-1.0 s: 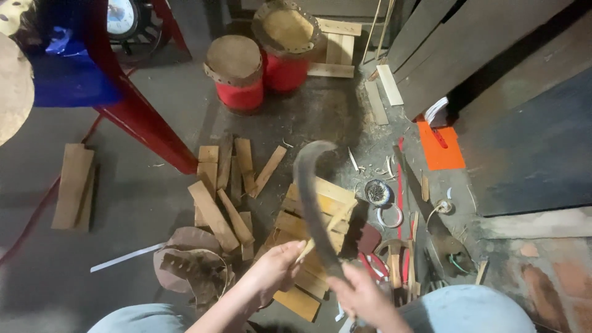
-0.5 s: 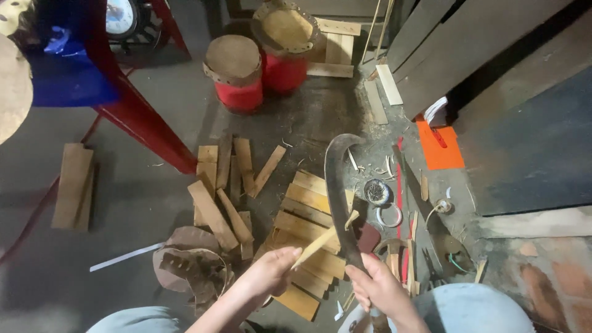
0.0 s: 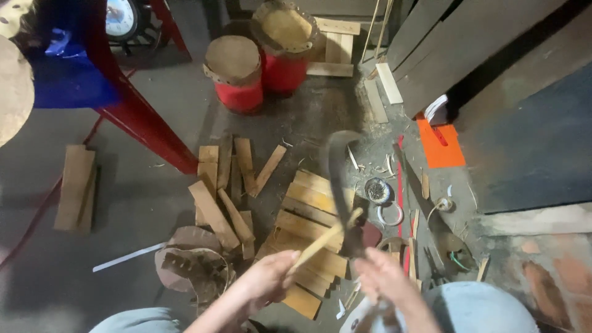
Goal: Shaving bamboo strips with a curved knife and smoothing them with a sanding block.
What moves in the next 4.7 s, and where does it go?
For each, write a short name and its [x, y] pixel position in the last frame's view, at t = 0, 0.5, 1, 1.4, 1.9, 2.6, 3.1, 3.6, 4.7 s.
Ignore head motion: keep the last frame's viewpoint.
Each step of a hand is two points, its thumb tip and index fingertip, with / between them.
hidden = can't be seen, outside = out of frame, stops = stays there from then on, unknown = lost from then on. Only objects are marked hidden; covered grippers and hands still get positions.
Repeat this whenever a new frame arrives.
curved knife: [341, 208] [306, 223] [355, 211] [317, 206] [310, 226] [298, 237] [305, 226] [288, 227] [345, 211]
bamboo strip: [318, 244] [325, 237] [319, 233] [296, 211] [278, 216] [274, 204] [259, 184] hidden [281, 257]
left hand: [302, 253]/[295, 270] [303, 247]/[292, 266] [302, 259]/[312, 245] [294, 217]/[298, 209] [278, 215]/[275, 218] [276, 202]/[273, 211] [266, 184]/[268, 186] [185, 188]/[222, 205] [191, 287]/[255, 292]
right hand: [351, 265]/[358, 274] [329, 283]/[329, 287] [358, 263]/[355, 263] [328, 239]/[325, 240] [313, 244]/[308, 256] [307, 268]/[310, 277] [310, 262]/[308, 278] [305, 278]/[307, 293] [342, 239]/[331, 249]

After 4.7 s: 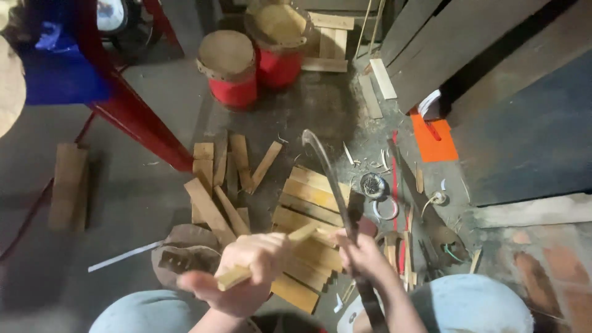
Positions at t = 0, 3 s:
bamboo strip: [278, 248] [306, 250]
left hand: [189, 278]/[253, 283] [297, 256]/[297, 270]

